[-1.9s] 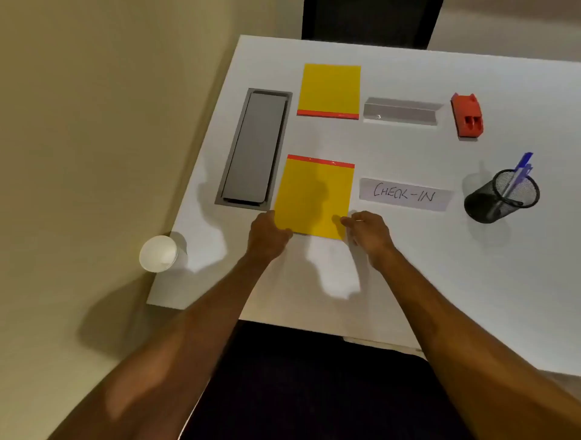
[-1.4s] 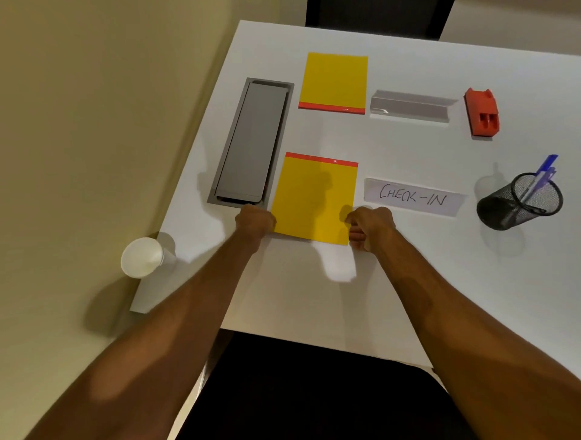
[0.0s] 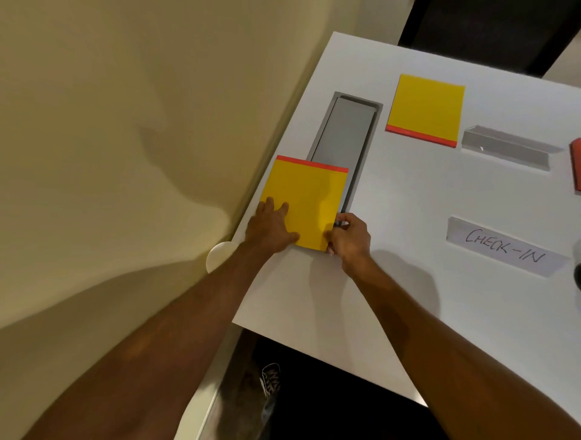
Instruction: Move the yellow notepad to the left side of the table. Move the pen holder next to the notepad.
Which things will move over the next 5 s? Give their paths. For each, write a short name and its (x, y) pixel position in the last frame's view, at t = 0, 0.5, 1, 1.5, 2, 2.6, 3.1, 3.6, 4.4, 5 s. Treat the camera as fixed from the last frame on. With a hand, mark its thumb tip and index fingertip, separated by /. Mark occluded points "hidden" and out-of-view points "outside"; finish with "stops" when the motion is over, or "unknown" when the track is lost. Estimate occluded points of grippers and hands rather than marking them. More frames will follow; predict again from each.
black mesh pen holder with pens: (577, 277) (577, 277) (577, 277) (577, 277) (577, 277) outside outside (515, 241) (309, 173) (300, 128)
left hand: (298, 234)/(282, 200) (294, 234)/(279, 198) (306, 229)/(291, 193) (444, 253)/(430, 206) (552, 329)/(551, 284) (540, 333)/(530, 288) outside/(549, 271) (555, 281)/(529, 230) (336, 198)/(300, 167) (323, 149)/(290, 127)
right hand: (330, 233)/(331, 219) (320, 230)/(330, 219) (334, 224)/(341, 214) (480, 266)/(489, 249) outside outside outside (536, 283)/(562, 236) (365, 221)/(374, 194) (361, 222)/(373, 193)

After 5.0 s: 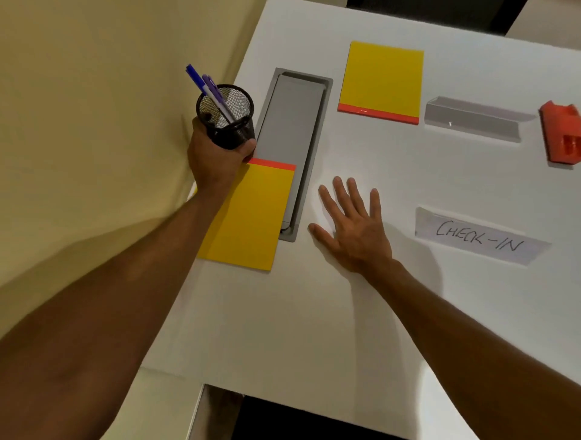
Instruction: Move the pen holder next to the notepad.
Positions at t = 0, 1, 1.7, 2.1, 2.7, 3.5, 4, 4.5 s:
left hand: (257, 141)/(215, 116) (249, 141)/(199, 128) (368, 297)/(345, 221) unknown
right hand: (315, 225)/(326, 188) (315, 225)/(326, 187) (415, 323)/(429, 264) outside unknown

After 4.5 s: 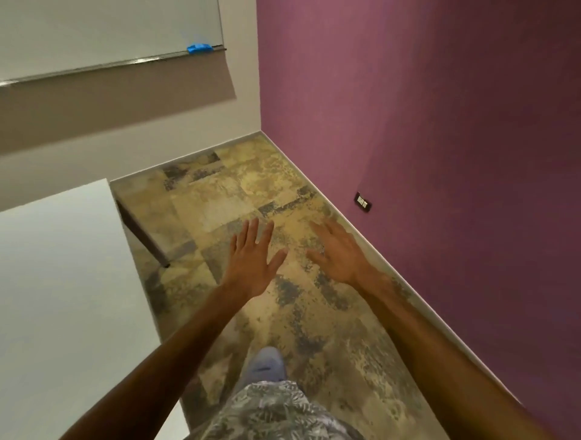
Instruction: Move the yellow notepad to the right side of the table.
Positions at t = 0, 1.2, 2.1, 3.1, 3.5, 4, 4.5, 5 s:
left hand: (284, 248)/(268, 219) (156, 107)/(136, 89) (58, 74)/(29, 69) outside outside outside outside outside
right hand: (307, 249)/(313, 220) (173, 102)/(166, 90) (65, 73)/(49, 68) outside outside outside outside outside

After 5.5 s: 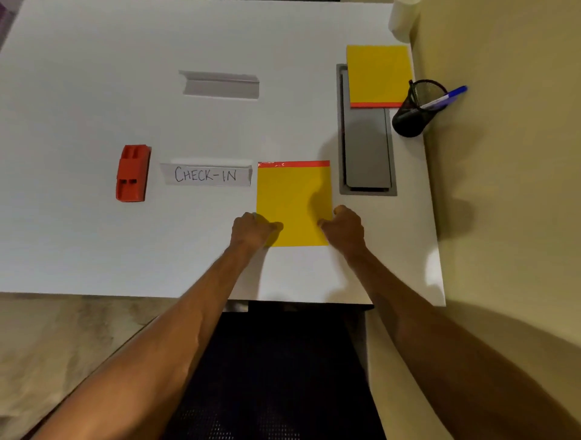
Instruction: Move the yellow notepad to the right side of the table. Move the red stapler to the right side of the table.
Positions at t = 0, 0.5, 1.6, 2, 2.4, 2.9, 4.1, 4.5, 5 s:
yellow notepad with red binding: (294, 203) (296, 205) (389, 246) (391, 247) stops
red stapler: (133, 173) (133, 173) (133, 173) (133, 173) (133, 173) (133, 173) (127, 174) (123, 174) (176, 189)
left hand: (280, 222)/(258, 222) (259, 230)/(263, 221) (358, 263)/(355, 260) (367, 266)/(363, 263) (365, 259)/(354, 249) (238, 235)/(218, 215) (143, 191)/(116, 189) (134, 187)/(118, 190) (182, 220)/(158, 195)
right hand: (321, 222)/(331, 220) (337, 212)/(339, 215) (435, 270)/(428, 262) (434, 274)/(430, 270) (419, 262)/(424, 243) (276, 231)/(281, 206) (186, 243)/(183, 213) (184, 244)/(181, 214) (183, 183)/(190, 188)

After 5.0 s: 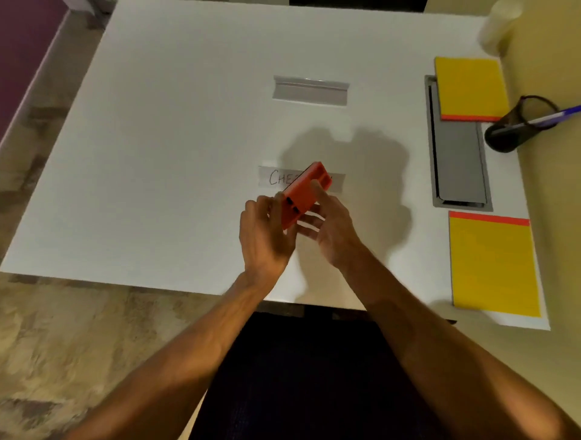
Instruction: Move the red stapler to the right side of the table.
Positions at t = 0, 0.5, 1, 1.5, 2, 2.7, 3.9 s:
red stapler: (302, 193) (437, 202) (529, 189) (519, 179) (527, 177) outside hidden
left hand: (297, 223)/(278, 197) (410, 234)/(395, 193) (446, 213)/(428, 183) (441, 213)/(424, 182) (439, 212)/(424, 182) (400, 232)/(372, 192) outside
right hand: (312, 187)/(305, 192) (436, 194)/(439, 199) (510, 183)/(537, 175) (496, 177)/(524, 168) (502, 174)/(529, 162) (422, 235)/(425, 208) outside

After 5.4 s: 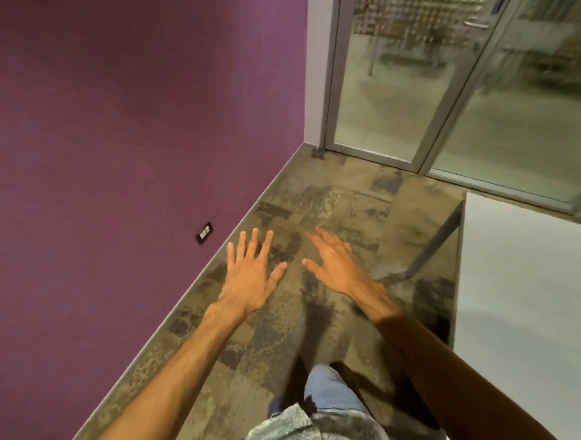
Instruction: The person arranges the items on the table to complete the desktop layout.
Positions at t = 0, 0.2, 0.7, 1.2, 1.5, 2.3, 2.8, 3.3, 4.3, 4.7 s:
left hand: (285, 261)/(267, 229) (299, 227)/(288, 195) (359, 149)/(351, 127) (404, 112)/(401, 95) (424, 92)/(424, 77) (507, 87)/(515, 77) outside outside outside outside
right hand: (305, 257)/(310, 228) (318, 230)/(322, 206) (374, 153)/(385, 139) (419, 117)/(433, 106) (438, 97)/(453, 90) (518, 98)/(539, 93) outside outside outside outside

